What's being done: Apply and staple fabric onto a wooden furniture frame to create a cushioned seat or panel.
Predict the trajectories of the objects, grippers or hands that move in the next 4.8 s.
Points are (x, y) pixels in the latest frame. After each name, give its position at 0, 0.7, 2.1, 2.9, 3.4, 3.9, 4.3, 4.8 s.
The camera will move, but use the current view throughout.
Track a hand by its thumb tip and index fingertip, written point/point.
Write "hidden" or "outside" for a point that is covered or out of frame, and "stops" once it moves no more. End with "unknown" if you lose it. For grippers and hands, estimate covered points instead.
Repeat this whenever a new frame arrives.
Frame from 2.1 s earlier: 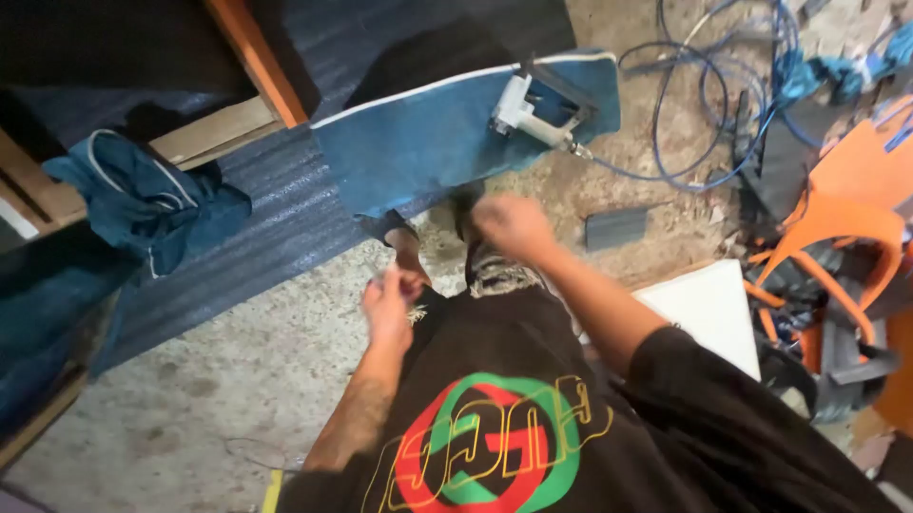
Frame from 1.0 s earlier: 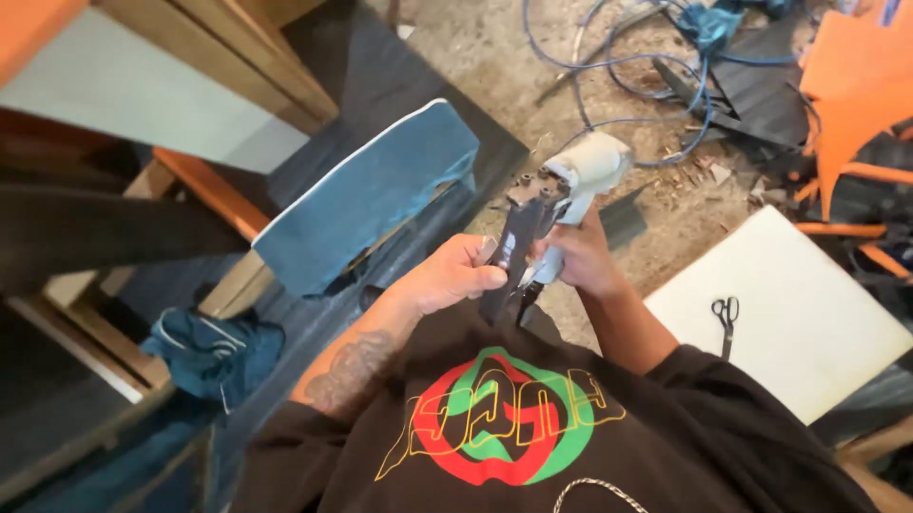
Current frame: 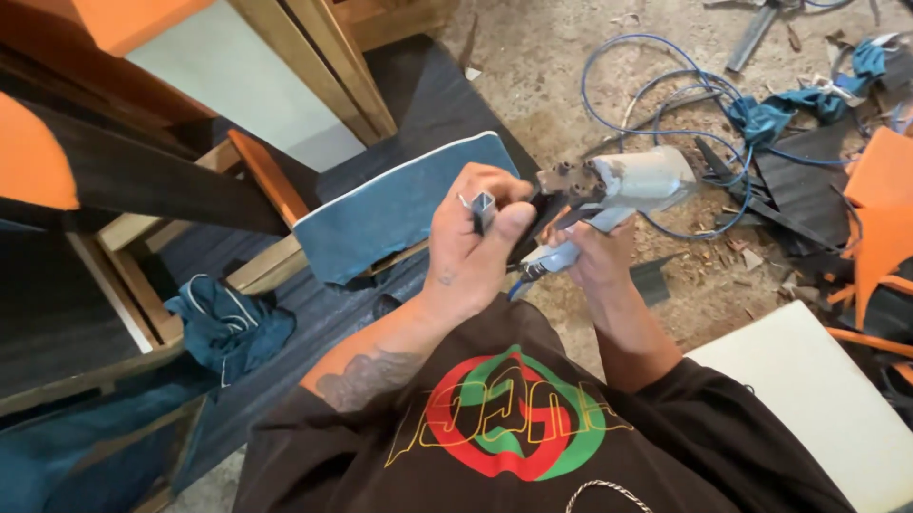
pneumatic staple gun: (599, 200) (559, 200) (580, 239) (493, 282) (493, 265) (493, 246) stops
wooden seat frame covered in blue fabric: (399, 211) (399, 211) (399, 211) (447, 187) (453, 229) (431, 211) (436, 211) (445, 205)
left hand: (529, 215)/(523, 196) (533, 252)/(438, 169) (494, 242)/(500, 247) (434, 170)/(439, 167) (402, 153)/(402, 151) unknown
right hand: (573, 225)/(569, 204) (536, 225)/(539, 195) (571, 258)/(572, 245) (471, 277)/(475, 270) (473, 232)/(463, 229) (476, 224)/(472, 222) (488, 211)/(482, 212) (489, 214)/(479, 213)

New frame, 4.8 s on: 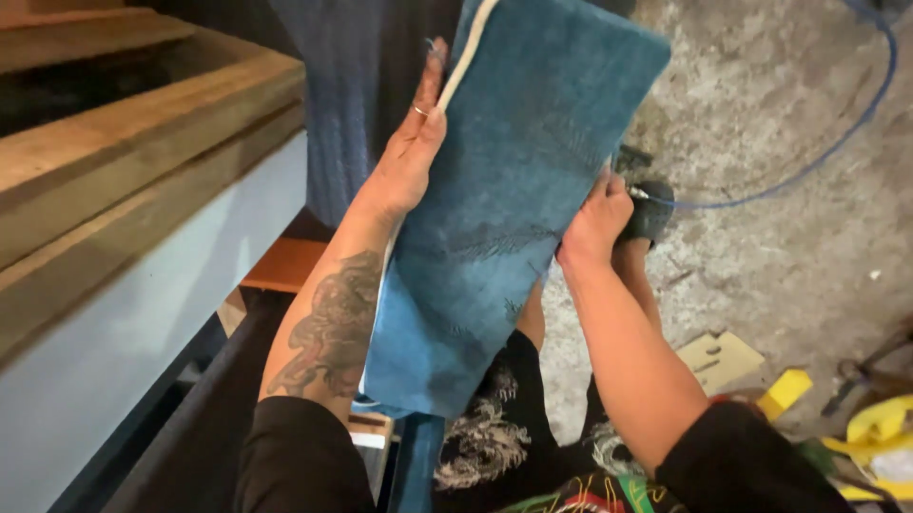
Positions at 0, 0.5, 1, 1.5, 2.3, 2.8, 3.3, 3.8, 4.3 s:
pneumatic staple gun: (632, 171) (632, 171) (632, 171) (632, 171) (632, 171) (619, 155) (597, 166) (696, 190) (671, 194)
wooden seat frame covered in blue fabric: (506, 207) (505, 206) (513, 210) (528, 191) (521, 208) (538, 173) (546, 162) (535, 196) (535, 184)
left hand: (443, 116)/(443, 55) (377, 53)/(430, 14) (566, 112)/outside (611, 157)/(660, 97) (613, 164)/(619, 78) (590, 173)/(622, 108) (597, 174)/(612, 98) (582, 182)/(603, 102) (579, 185)/(618, 98)
right hand: (605, 163)/(580, 172) (603, 158)/(582, 171) (599, 169)/(576, 174) (645, 136)/(609, 114) (611, 130)/(592, 130) (588, 159)/(584, 166) (587, 188)/(589, 182) (664, 198)/(661, 161) (644, 215)/(641, 178)

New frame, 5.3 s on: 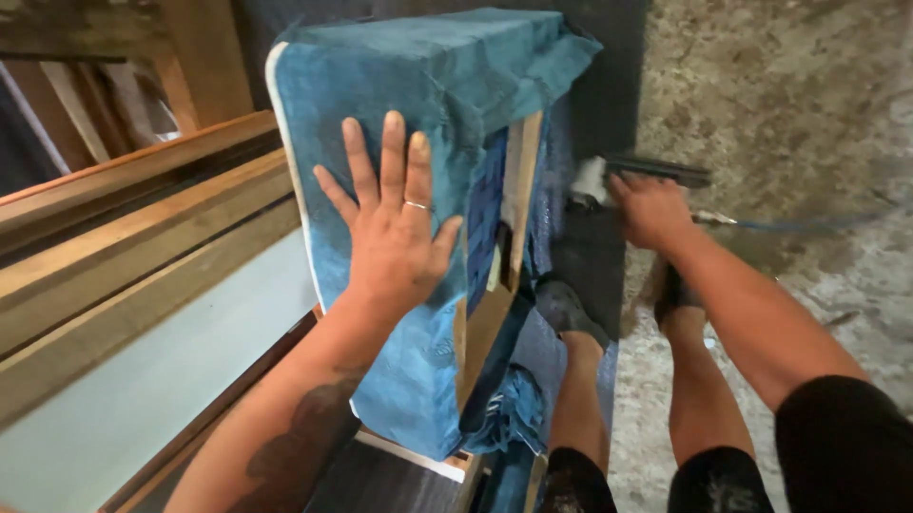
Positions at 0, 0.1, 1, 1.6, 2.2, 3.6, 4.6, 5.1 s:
pneumatic staple gun: (628, 182) (639, 195) (608, 223) (581, 248) (581, 248) (581, 248) (650, 221) (653, 224)
wooden seat frame covered in blue fabric: (421, 228) (417, 228) (396, 249) (418, 248) (418, 252) (423, 224) (419, 236) (433, 210)
left hand: (459, 223)/(418, 133) (459, 219)/(420, 134) (426, 245)/(418, 199) (357, 269)/(320, 205) (414, 310)/(396, 244) (377, 285)/(325, 196) (462, 270)/(452, 214) (458, 258)/(430, 195)
right hand: (622, 218)/(610, 176) (634, 224)/(617, 192) (467, 252)/(471, 239) (514, 223)/(503, 229) (515, 218)/(498, 209) (535, 190)/(529, 203) (640, 249)/(647, 236) (639, 249)/(649, 226)

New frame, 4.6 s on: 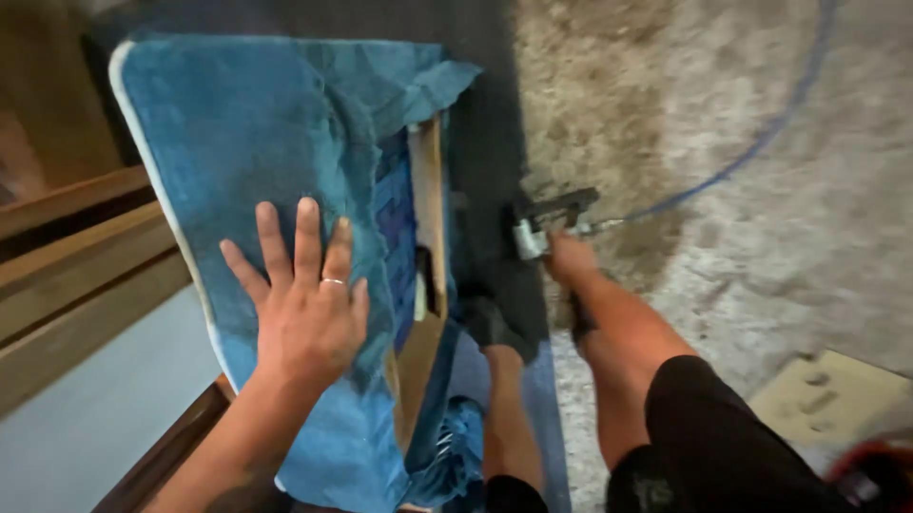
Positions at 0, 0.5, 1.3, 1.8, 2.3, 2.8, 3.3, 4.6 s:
pneumatic staple gun: (551, 225) (553, 228) (447, 271) (437, 287) (535, 225) (397, 362) hidden hidden
wooden seat frame covered in blue fabric: (314, 249) (326, 221) (308, 267) (316, 268) (299, 314) (280, 329) (291, 333) (288, 333)
left hand: (368, 282)/(348, 222) (362, 269)/(320, 204) (366, 287)/(326, 206) (372, 299)/(322, 203) (354, 290)/(311, 227) (210, 390)/(190, 346) (281, 442)/(263, 383) (300, 397)/(241, 350)
right hand: (547, 253)/(551, 240) (546, 253)/(551, 230) (457, 280)/(439, 243) (459, 305)/(443, 269) (519, 247)/(514, 214) (368, 372)/(373, 320) (358, 315)/(361, 295) (342, 262)/(334, 258)

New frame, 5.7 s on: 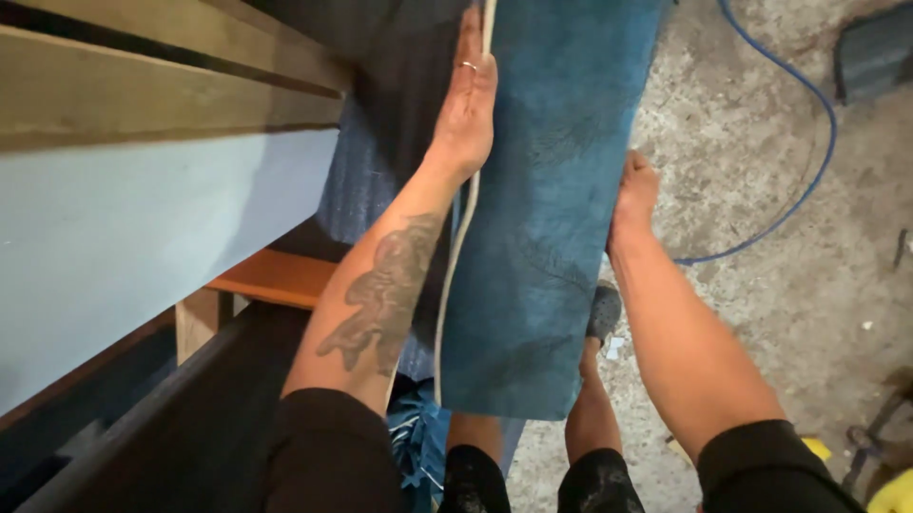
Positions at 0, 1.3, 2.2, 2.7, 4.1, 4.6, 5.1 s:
pneumatic staple gun: hidden (593, 237) (659, 158) (644, 207) hidden hidden hidden
wooden seat frame covered in blue fabric: (542, 192) (630, 131) (609, 139) (613, 141) (529, 221) (532, 227) (536, 214)
left hand: (479, 57)/(473, 11) (625, 185)/(633, 109) (614, 197)/(624, 113) (622, 207)/(626, 109) (423, 266)/(427, 238) (507, 261)/(458, 202) (593, 284)/(593, 226)
right hand: (618, 151)/(607, 164) (591, 251)/(593, 247) (653, 196)/(647, 168) (648, 235)/(632, 203) (604, 232)/(575, 233) (596, 231)/(581, 231) (621, 209)/(585, 206)

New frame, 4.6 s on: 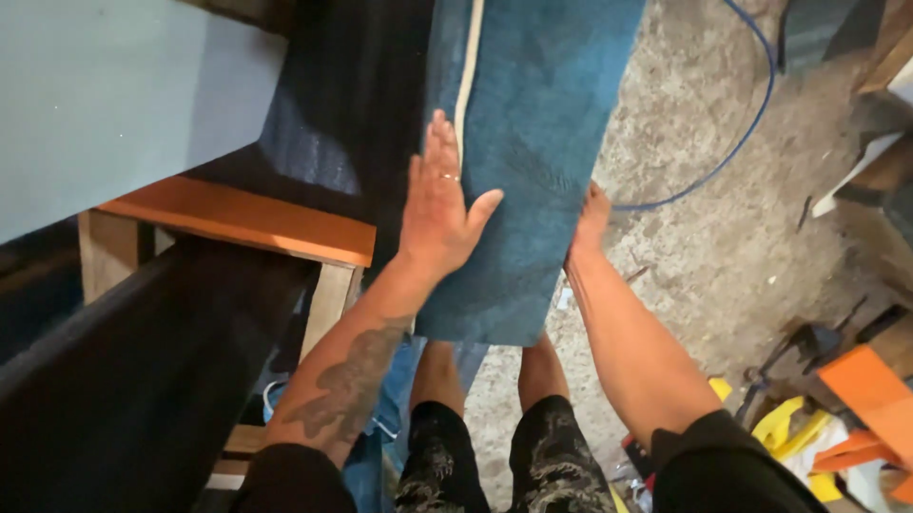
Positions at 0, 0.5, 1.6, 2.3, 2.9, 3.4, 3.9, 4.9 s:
pneumatic staple gun: hidden hidden hidden (604, 181) (551, 206) (630, 182) (618, 186) (567, 175)
wooden seat frame covered in blue fabric: (521, 164) (527, 149) (521, 149) (541, 114) (582, 87) (574, 94) (570, 101) (567, 120)
left hand: (502, 192)/(450, 123) (587, 222)/(596, 157) (505, 74)/(479, 3) (579, 183)/(591, 133) (583, 186)/(596, 122) (576, 195)/(587, 129) (575, 199)/(586, 124) (582, 199)/(596, 120)
right hand: (578, 176)/(562, 177) (609, 151)/(572, 147) (584, 150)/(564, 159) (556, 155)/(550, 180) (544, 205)/(540, 188) (624, 205)/(619, 166) (610, 205)/(603, 176) (558, 202)/(556, 172)

